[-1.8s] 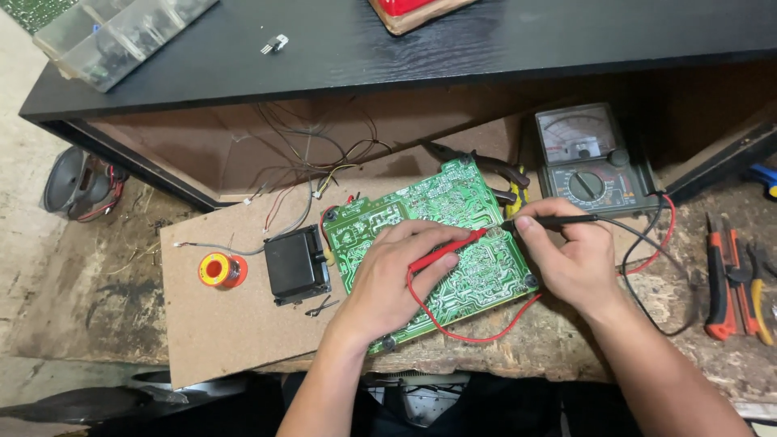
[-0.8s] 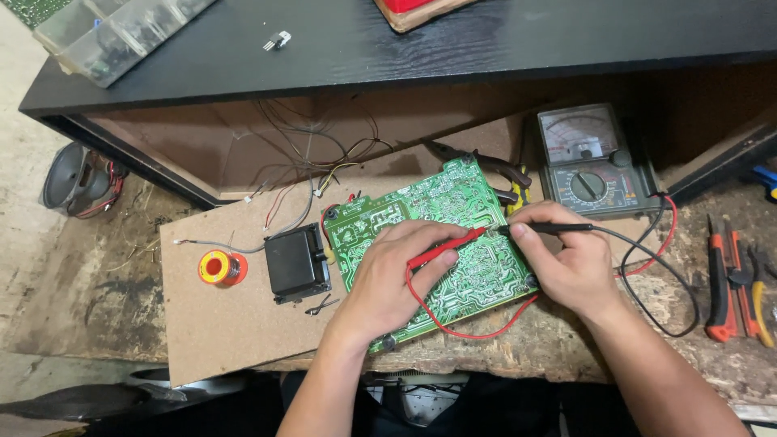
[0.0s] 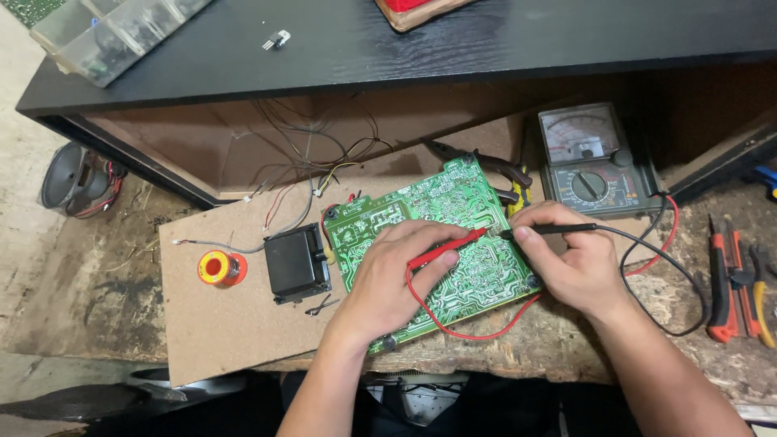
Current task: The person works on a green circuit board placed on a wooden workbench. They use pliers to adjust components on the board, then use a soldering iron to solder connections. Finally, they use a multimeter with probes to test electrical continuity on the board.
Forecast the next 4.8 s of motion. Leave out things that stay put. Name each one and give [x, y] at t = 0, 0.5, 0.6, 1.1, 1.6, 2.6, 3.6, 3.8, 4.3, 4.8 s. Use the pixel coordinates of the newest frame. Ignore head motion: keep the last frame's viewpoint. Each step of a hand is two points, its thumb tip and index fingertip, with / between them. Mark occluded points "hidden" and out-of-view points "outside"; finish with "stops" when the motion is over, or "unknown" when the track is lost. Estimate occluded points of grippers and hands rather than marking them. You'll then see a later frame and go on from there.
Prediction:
red multimeter probe: [447, 248] [448, 248] [448, 248] [449, 249] [447, 249] [435, 273] [467, 313] [468, 309] stops
black multimeter probe: [549, 229] [548, 231] [556, 225] [561, 222] [559, 223] [565, 230] [559, 257] stops
left hand: [459, 253]/[467, 235] [461, 253]/[468, 233] [461, 254]/[468, 234] [461, 255]/[469, 236] [459, 254]/[467, 234] [446, 277]/[455, 255] [483, 324]/[482, 294] [484, 319]/[482, 292] [480, 310]/[480, 289] [479, 311]/[480, 291]
right hand: [518, 224]/[515, 232] [515, 227]/[513, 232] [519, 225]/[517, 231] [526, 218]/[527, 226] [525, 216]/[525, 225] [526, 225]/[524, 229] [520, 258]/[519, 260] [524, 255]/[522, 259] [519, 252]/[517, 255] [519, 254]/[514, 255]

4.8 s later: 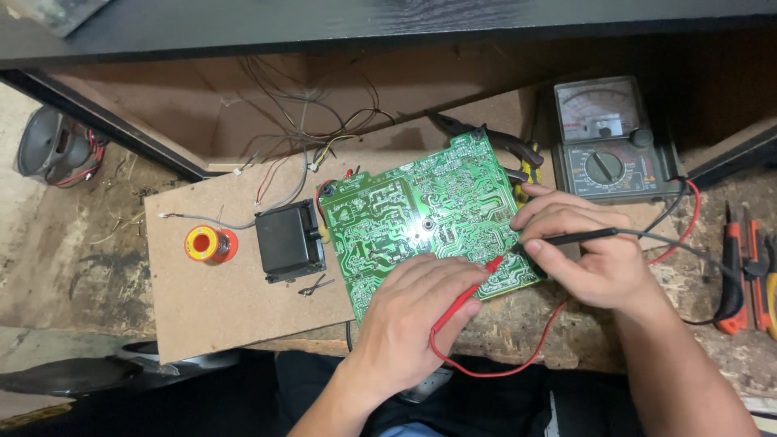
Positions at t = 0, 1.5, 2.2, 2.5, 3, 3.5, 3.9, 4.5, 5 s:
red multimeter probe: [466, 294] [459, 292] [456, 295] [455, 294] [456, 294] [456, 295] [456, 294] [437, 306] [432, 301]
black multimeter probe: [568, 239] [569, 240] [565, 247] [569, 248] [564, 247] [568, 242] [568, 248] [549, 257] [541, 263]
left hand: [482, 301]/[484, 280] [475, 302]/[480, 279] [470, 303]/[474, 281] [467, 300]/[474, 280] [469, 301]/[474, 281] [469, 302]/[475, 282] [469, 302]/[475, 282] [458, 306]/[452, 287] [452, 299]/[450, 283]
right hand: [528, 241]/[522, 241] [528, 247]/[522, 246] [521, 254]/[518, 253] [524, 253]/[520, 255] [522, 253]/[521, 254] [529, 244]/[526, 247] [525, 247]/[524, 247] [513, 253]/[507, 247] [504, 263]/[498, 262]

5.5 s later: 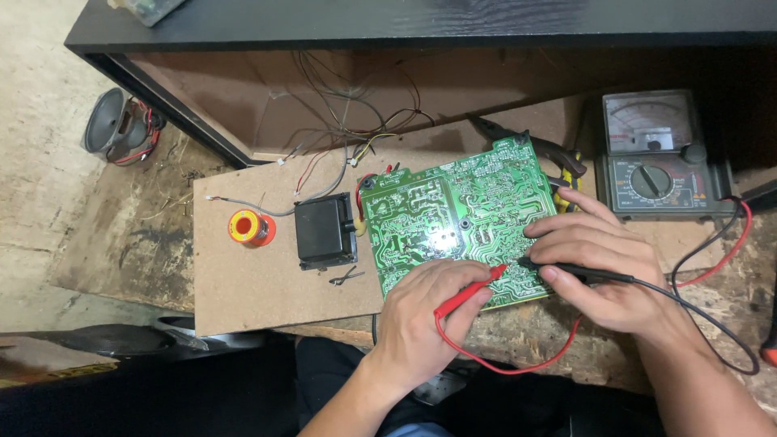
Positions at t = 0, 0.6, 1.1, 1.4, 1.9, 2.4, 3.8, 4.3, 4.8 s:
red multimeter probe: [470, 290] [472, 290] [473, 292] [474, 292] [473, 291] [451, 293] [455, 289] stops
left hand: [490, 290]/[487, 274] [491, 290]/[491, 275] [492, 290]/[492, 277] [492, 289]/[492, 277] [490, 288]/[489, 277] [466, 291]/[466, 279] [473, 288]/[472, 276] stops
right hand: [539, 269]/[532, 265] [541, 268]/[531, 265] [543, 268]/[531, 266] [542, 268]/[531, 267] [542, 268]/[532, 266] [530, 279]/[523, 276] stops

